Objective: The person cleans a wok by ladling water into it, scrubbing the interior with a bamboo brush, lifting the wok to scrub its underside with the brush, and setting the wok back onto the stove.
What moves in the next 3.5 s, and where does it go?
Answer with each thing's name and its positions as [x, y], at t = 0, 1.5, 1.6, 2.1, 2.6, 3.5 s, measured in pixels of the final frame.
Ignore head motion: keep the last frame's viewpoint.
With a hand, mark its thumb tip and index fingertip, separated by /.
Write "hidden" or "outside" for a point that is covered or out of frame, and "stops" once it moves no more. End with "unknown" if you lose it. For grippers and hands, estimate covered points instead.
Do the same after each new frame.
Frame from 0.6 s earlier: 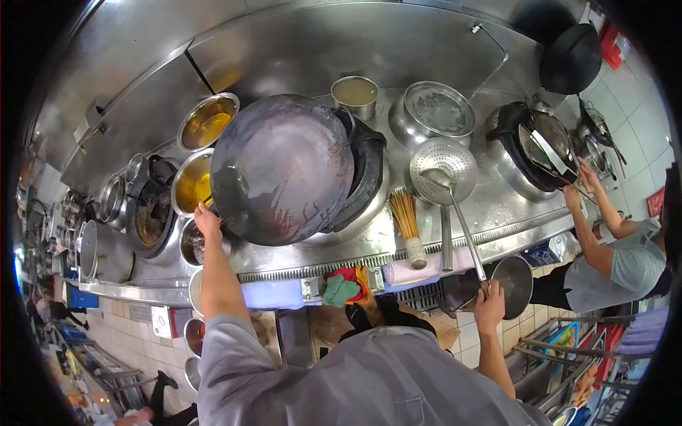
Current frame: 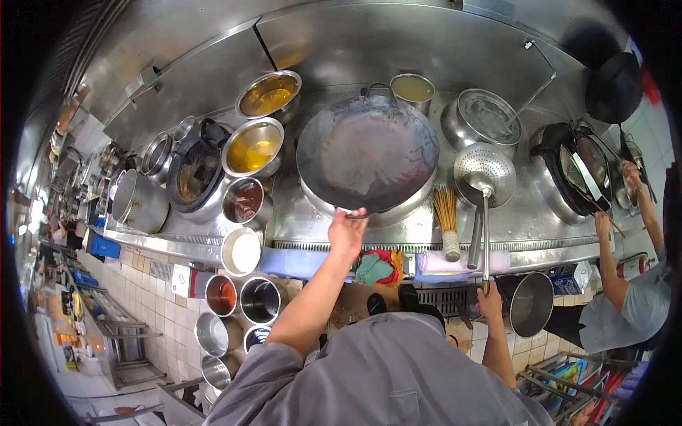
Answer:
large dark wok: [368, 154] [367, 147] [366, 148] [366, 149] [366, 149] [339, 169]
left hand: [337, 206]/[349, 207] [392, 208]/[384, 213] [393, 208]/[384, 213] unknown
right hand: [478, 288]/[485, 283] [396, 300]/[406, 285] [396, 301]/[405, 283] [395, 301]/[404, 285] [395, 302]/[403, 287] [440, 306]/[442, 310]

